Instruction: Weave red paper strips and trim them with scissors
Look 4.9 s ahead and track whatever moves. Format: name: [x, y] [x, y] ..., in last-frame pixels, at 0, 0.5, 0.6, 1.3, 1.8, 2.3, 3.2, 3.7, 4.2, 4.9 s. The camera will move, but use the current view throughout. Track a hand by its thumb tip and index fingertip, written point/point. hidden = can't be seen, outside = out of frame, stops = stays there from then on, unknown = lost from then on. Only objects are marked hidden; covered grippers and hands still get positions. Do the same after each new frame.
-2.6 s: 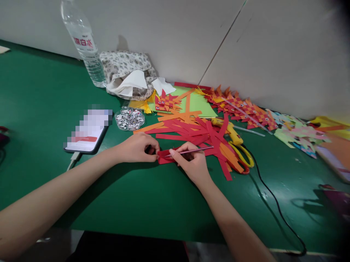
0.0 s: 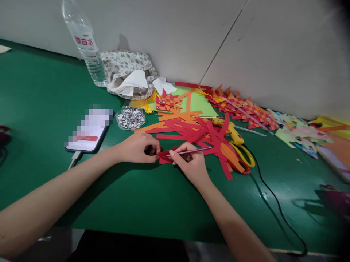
purple pen-style craft knife: [191, 151] [189, 151] [189, 151] [190, 150] [191, 151] [189, 151] [191, 150] [190, 152] [199, 151] [191, 166]
long folded red paper strip: [178, 151] [178, 148] [178, 146] [179, 145] [179, 146] [179, 145] [179, 145] [179, 145] [182, 145] [174, 131]
left hand: [156, 157]/[157, 156] [156, 157]/[156, 157] [156, 157]/[155, 157] [156, 157]/[157, 156] [156, 157]/[157, 157] [156, 157]/[157, 157] [155, 157]/[156, 157] [155, 157]/[156, 157] [160, 157]/[158, 157] [168, 146]/[156, 154]
right hand: [170, 152]/[177, 156] [169, 152]/[176, 157] [170, 151]/[177, 157] [170, 152]/[177, 156] [171, 151]/[177, 156] [169, 152]/[176, 157] [171, 151]/[177, 156] [170, 151]/[177, 157] [179, 147]/[184, 154] [171, 159]/[176, 152]

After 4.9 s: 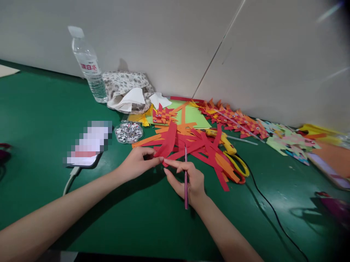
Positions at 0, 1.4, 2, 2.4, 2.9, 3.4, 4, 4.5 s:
purple pen-style craft knife: [186, 178] [195, 169] [198, 170] [211, 163] [219, 168] [197, 167] [197, 164] [180, 175]
long folded red paper strip: [168, 144] [179, 149] [186, 150] [182, 151] [179, 169] [176, 169] [178, 169] [171, 172]
left hand: [163, 159]/[153, 166] [168, 172]/[157, 179] [166, 167]/[160, 172] [158, 162]/[155, 165] [158, 162]/[156, 163] [155, 165]/[160, 165] [157, 166]/[160, 166] [149, 167]/[161, 171]
right hand: [167, 172]/[171, 165] [173, 163]/[188, 163] [175, 162]/[191, 161] [194, 151]/[204, 154] [220, 158]/[207, 148] [184, 158]/[180, 164] [192, 157]/[180, 151] [178, 173]/[171, 175]

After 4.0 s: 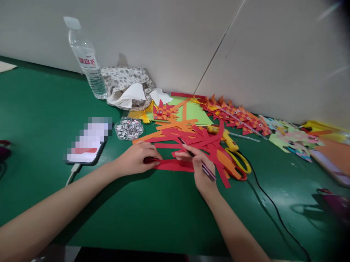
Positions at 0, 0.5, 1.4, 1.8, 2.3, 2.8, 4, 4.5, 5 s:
purple pen-style craft knife: [199, 161] [182, 171] [183, 170] [185, 165] [183, 165] [190, 163] [185, 167] [180, 170] [187, 164]
long folded red paper strip: [179, 166] [172, 168] [171, 165] [171, 162] [171, 164] [175, 160] [172, 163] [167, 165] [172, 160]
left hand: [158, 163]/[162, 163] [150, 164]/[162, 168] [158, 163]/[162, 160] [163, 161]/[162, 161] [163, 161]/[163, 164] [160, 156]/[159, 155] [163, 163]/[163, 160] [165, 168]/[167, 168] [159, 158]/[160, 158]
right hand: [194, 154]/[182, 148] [179, 170]/[173, 171] [180, 165]/[175, 168] [174, 164]/[176, 164] [174, 164]/[177, 166] [179, 160]/[184, 163] [176, 163]/[179, 166] [172, 167]/[173, 172] [179, 161]/[180, 164]

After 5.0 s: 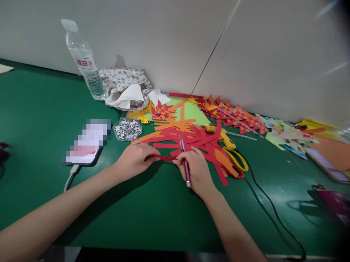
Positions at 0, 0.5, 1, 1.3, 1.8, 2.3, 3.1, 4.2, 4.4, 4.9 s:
purple pen-style craft knife: [185, 163] [182, 164] [181, 165] [178, 167] [187, 162] [183, 163] [189, 161] [215, 154] [216, 155] [220, 156]
long folded red paper strip: [171, 159] [168, 161] [167, 162] [165, 163] [163, 160] [161, 161] [161, 157] [175, 143] [175, 143] [176, 148]
left hand: [157, 157]/[158, 158] [161, 160]/[159, 161] [160, 161]/[157, 163] [161, 163]/[159, 163] [162, 162]/[160, 162] [164, 164]/[161, 166] [162, 160]/[159, 160] [150, 142]/[142, 145] [151, 144]/[139, 146] [146, 143]/[148, 143]
right hand: [177, 160]/[178, 163] [175, 162]/[175, 165] [173, 164]/[174, 167] [173, 165]/[173, 168] [172, 161]/[182, 160] [169, 163]/[177, 161] [172, 159]/[184, 156] [200, 146]/[213, 149] [203, 146]/[214, 149] [209, 154]/[216, 150]

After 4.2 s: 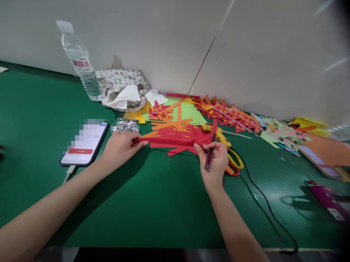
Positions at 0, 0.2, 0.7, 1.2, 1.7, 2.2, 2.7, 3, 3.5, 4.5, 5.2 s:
purple pen-style craft knife: [211, 152] [211, 154] [216, 154] [218, 152] [187, 154] [204, 157] [194, 154] [184, 156] [187, 155] [215, 151] [188, 154]
long folded red paper strip: [172, 142] [172, 142] [172, 147] [175, 156] [170, 159] [175, 163] [173, 161] [172, 162] [172, 161] [177, 160] [173, 161]
left hand: [147, 142]/[140, 145] [148, 143]/[136, 145] [143, 143]/[145, 142] [151, 159]/[154, 155] [158, 164]/[158, 162] [152, 160]/[155, 161] [154, 161]/[154, 161] stops
right hand: [196, 145]/[208, 148] [199, 145]/[210, 147] [205, 152]/[212, 149] [206, 146]/[214, 146] [176, 154]/[178, 149] [206, 150]/[192, 148] [185, 152]/[184, 154] [175, 155]/[178, 158] [178, 153]/[182, 159] [208, 147]/[212, 153] [179, 150]/[183, 156]

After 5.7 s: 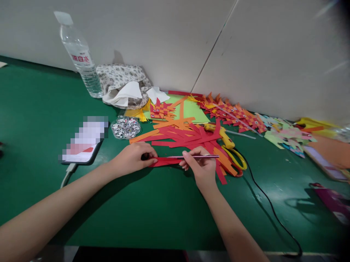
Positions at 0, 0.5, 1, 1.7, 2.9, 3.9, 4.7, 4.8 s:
purple pen-style craft knife: [194, 156] [187, 156] [191, 155] [200, 153] [196, 154] [182, 157] stops
long folded red paper strip: [174, 161] [173, 162] [173, 161] [176, 160] [176, 161] [170, 159] [170, 159] [171, 154]
right hand: [183, 152]/[187, 158] [179, 152]/[184, 158] [182, 152]/[187, 158] [192, 149]/[197, 156] [187, 150]/[191, 157] [173, 155]/[177, 158] stops

